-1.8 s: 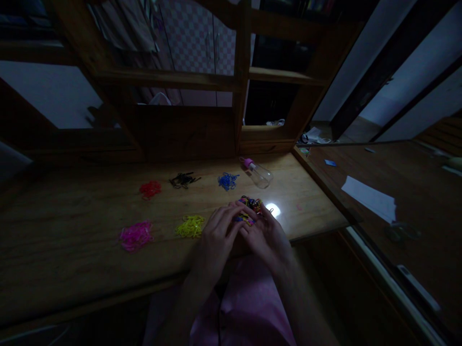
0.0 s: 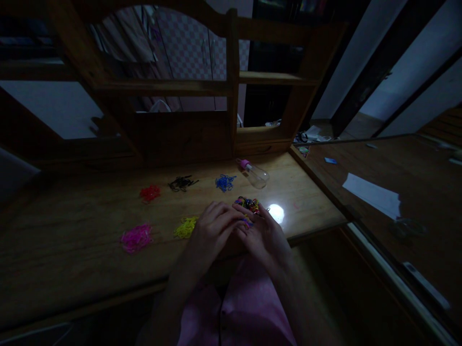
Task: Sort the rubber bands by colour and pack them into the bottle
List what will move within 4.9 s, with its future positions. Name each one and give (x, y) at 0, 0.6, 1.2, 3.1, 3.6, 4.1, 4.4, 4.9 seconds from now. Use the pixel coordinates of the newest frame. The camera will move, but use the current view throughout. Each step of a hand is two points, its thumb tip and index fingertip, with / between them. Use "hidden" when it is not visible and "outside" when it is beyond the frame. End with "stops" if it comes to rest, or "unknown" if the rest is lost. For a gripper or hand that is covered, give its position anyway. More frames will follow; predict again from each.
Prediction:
small bunch of yellow rubber bands: hidden hidden (248, 220) (232, 226) (212, 236) (198, 241) (192, 241) hidden
blue rubber band: (246, 223) (251, 217) (223, 177) hidden hidden hidden hidden hidden
left hand: (240, 222)/(246, 219) (247, 217)/(253, 219) (225, 180)/(227, 176) unknown
right hand: (259, 205)/(242, 203) (259, 206)/(250, 204) (262, 206)/(246, 203) (239, 213)/(224, 210) (216, 230)/(210, 223) (199, 247)/(188, 232) (200, 237)/(192, 231) (195, 208)/(187, 202)

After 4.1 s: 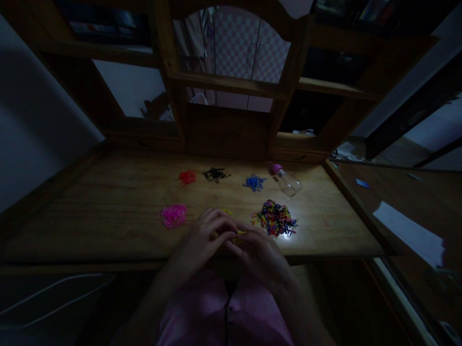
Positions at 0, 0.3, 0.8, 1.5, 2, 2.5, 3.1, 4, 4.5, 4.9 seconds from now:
left hand: (235, 232)/(236, 233) (222, 222)/(220, 220) (203, 184)/(202, 183) (238, 190)/(238, 187) (270, 208)/(275, 205) (277, 208)/(279, 212) (265, 208)/(266, 210) (267, 210)/(263, 212) (213, 175)/(214, 173) (249, 201)/(247, 204)
right hand: (241, 240)/(232, 223) (241, 230)/(235, 223) (238, 201)/(226, 193) (322, 222)/(315, 213) (304, 225)/(299, 214) (309, 223)/(304, 212) (300, 218)/(294, 209) (276, 216)/(273, 214) (233, 225)/(225, 217) (298, 222)/(293, 215)

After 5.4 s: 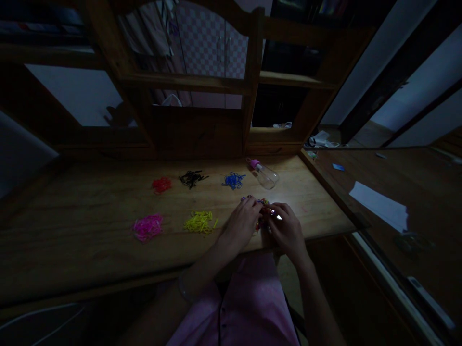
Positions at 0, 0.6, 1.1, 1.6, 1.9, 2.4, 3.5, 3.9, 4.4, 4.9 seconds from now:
left hand: (260, 213)/(266, 212) (262, 210)/(263, 211) (252, 202)/(251, 202) (251, 202)/(250, 201) (249, 200)/(247, 199) (247, 197)/(244, 195) (152, 181)/(153, 178) (199, 214)/(198, 216) (231, 216)/(235, 216) (238, 209)/(242, 209)
right hand: (270, 215)/(265, 206) (289, 210)/(282, 205) (269, 209)/(266, 203) (256, 209)/(252, 204) (256, 209)/(253, 206) (258, 207)/(256, 203) (211, 172)/(208, 168) (249, 195)/(244, 194) (246, 206)/(240, 207) (258, 194)/(258, 193)

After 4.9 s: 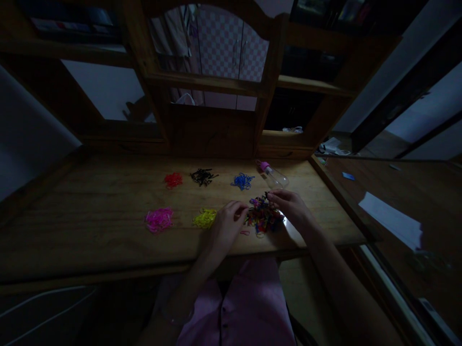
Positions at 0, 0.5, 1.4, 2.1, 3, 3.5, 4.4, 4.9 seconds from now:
small bunch of black rubber bands: (266, 195) (270, 199) (272, 193) (242, 174) hidden hidden hidden hidden
left hand: (248, 209)/(251, 210) (268, 206)/(268, 203) (260, 208)/(261, 208) (237, 208)/(241, 209) (245, 233)/(252, 231) (242, 235)/(249, 230) (249, 228)/(254, 224) (250, 222)/(254, 220)
right hand: (269, 196)/(268, 195) (273, 200)/(270, 198) (274, 196)/(273, 195) (243, 176)/(244, 181) (267, 171)/(268, 171) (292, 220)/(289, 214) (268, 228)/(263, 229) (278, 213)/(276, 215)

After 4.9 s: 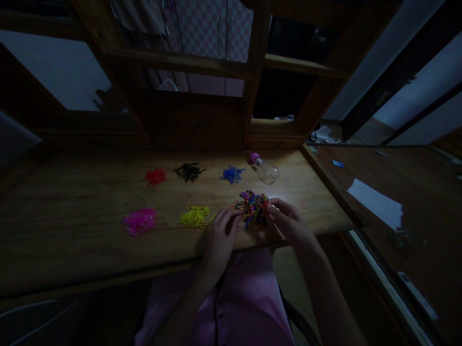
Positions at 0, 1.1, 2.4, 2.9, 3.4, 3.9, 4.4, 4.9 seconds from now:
small bunch of red rubber bands: (266, 206) (280, 214) hidden (120, 171) hidden hidden hidden hidden
left hand: (239, 218)/(243, 215) (247, 223)/(247, 216) unknown
right hand: (268, 207)/(266, 208) (283, 219)/(282, 220) (238, 229)/(224, 220) (275, 212)/(269, 208) (287, 210)/(282, 206) (274, 213)/(270, 210) (275, 216)/(271, 212) (242, 229)/(238, 229)

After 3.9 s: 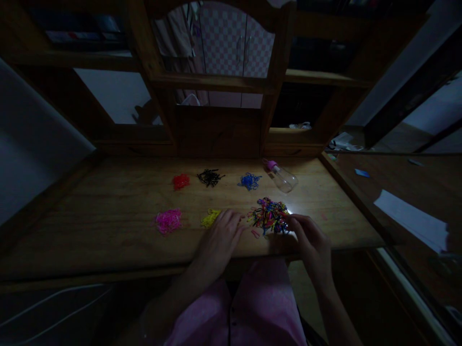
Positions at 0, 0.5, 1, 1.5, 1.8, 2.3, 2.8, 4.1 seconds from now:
small bunch of pink rubber bands: hidden hidden hidden hidden hidden hidden (255, 219) (143, 232)
left hand: (243, 227)/(247, 223) (239, 222)/(240, 224) (224, 222)/(224, 219) (250, 216)/(250, 215) (248, 215)/(249, 214) (250, 214)/(253, 205) (255, 216)/(257, 212) (124, 228)/(142, 212)
right hand: (294, 222)/(289, 218) (296, 225)/(290, 221) (261, 236)/(257, 236) (285, 225)/(282, 224) (288, 210)/(282, 203) (268, 202)/(263, 202) (278, 194)/(276, 193) (182, 220)/(180, 217)

